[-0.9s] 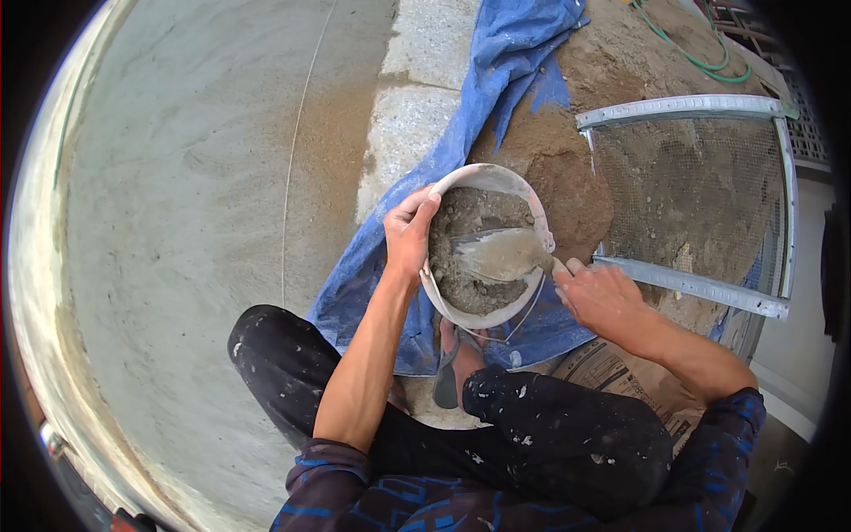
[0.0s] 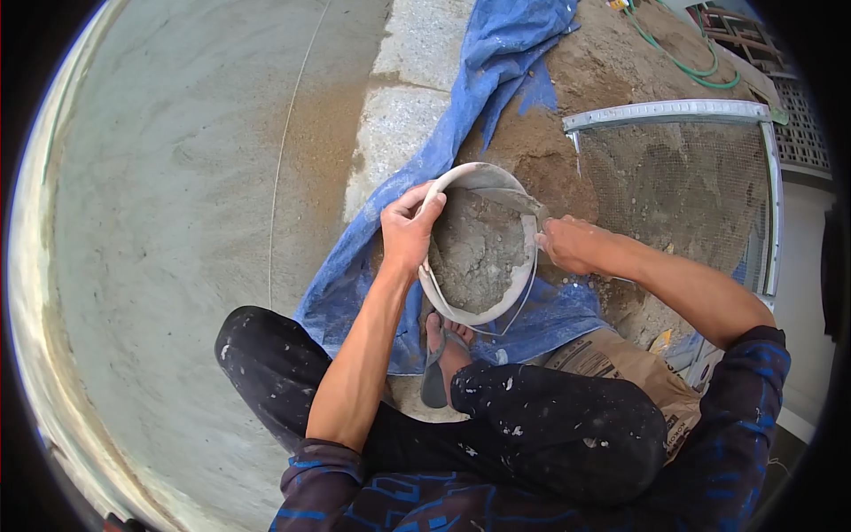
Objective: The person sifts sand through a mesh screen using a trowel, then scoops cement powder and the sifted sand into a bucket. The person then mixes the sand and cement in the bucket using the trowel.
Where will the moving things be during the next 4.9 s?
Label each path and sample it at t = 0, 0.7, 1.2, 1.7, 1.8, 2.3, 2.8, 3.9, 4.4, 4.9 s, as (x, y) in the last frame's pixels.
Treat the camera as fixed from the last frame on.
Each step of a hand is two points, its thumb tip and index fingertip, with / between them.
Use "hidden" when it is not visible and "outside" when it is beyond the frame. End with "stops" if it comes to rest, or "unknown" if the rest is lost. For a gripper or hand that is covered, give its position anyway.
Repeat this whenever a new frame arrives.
white plastic bucket with wire handle: (479, 245) (482, 247) (474, 248) (478, 244) (478, 245) (465, 241) (453, 244) (454, 234) (454, 301) (282, 528)
metal trowel with wooden handle: (521, 206) (540, 202) (532, 275) (511, 306) (501, 306) (493, 284) (530, 202) (509, 217) (470, 240) (479, 425)
left hand: (440, 191)/(441, 182) (447, 195)/(449, 186) (427, 194)/(432, 186) (428, 189)/(435, 181) (427, 189)/(434, 183) (407, 189)/(412, 188) (454, 310)/(457, 310) (463, 299)/(477, 294) (466, 391)/(495, 418) outside
right hand: (544, 231)/(559, 234) (559, 247)/(575, 245) (523, 288)/(531, 291) (501, 314)/(500, 321) (492, 314)/(497, 321) (538, 277)/(538, 301) (585, 253)/(577, 238) (560, 259)/(550, 250) (543, 302)/(531, 287) (604, 490)/(592, 460)

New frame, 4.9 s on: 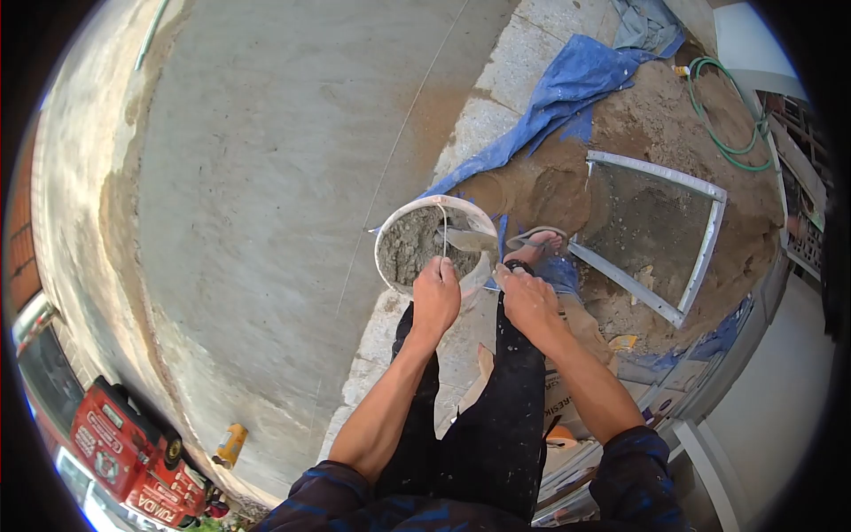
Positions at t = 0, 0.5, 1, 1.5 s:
white plastic bucket with wire handle: (433, 247) (450, 227) (542, 230) (641, 253)
metal trowel with wooden handle: (481, 245) (497, 250) (551, 250) (644, 306)
left hand: (448, 257)/(450, 268) (489, 255)/(480, 261) (573, 255)/(564, 262) (663, 268)/(650, 279)
right hand: (509, 281)/(510, 276) (507, 312)/(513, 280) (579, 308)/(573, 286) (656, 338)/(647, 308)

